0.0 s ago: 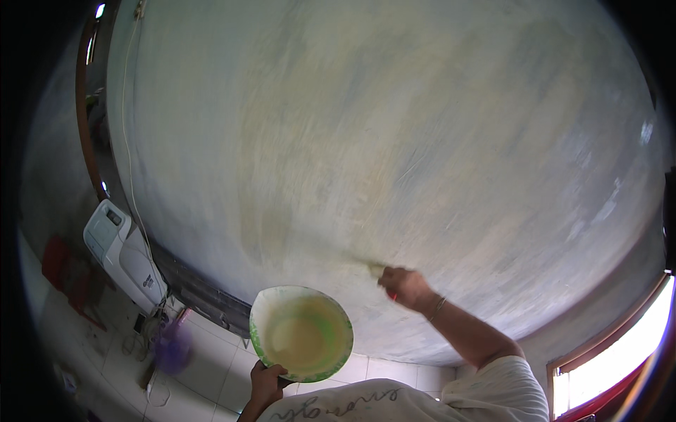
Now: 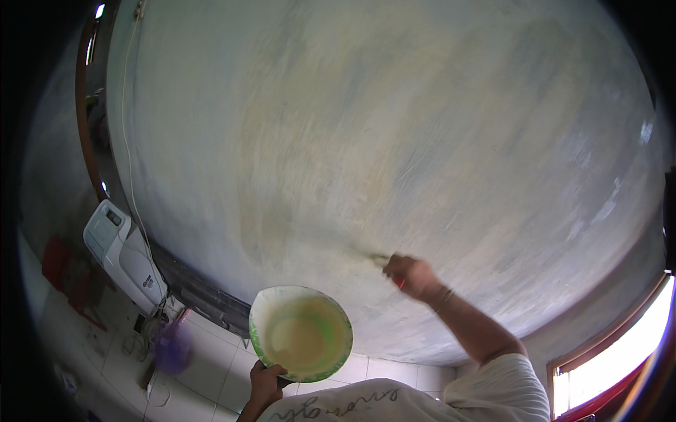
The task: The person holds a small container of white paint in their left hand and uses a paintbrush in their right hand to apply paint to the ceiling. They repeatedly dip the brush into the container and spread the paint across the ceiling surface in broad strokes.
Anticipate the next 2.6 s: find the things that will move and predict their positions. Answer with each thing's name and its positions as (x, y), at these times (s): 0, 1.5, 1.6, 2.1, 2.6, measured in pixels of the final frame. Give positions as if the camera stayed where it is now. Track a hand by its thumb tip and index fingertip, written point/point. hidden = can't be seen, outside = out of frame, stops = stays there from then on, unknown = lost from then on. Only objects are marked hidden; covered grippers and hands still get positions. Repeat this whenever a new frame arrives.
paintbrush with red handle: (388, 267) (465, 189) (433, 221) (468, 102) (466, 115)
right hand: (393, 275)/(387, 273) (455, 218)/(455, 203) (421, 257)/(423, 238) (468, 118)/(466, 106) (461, 124)/(460, 112)

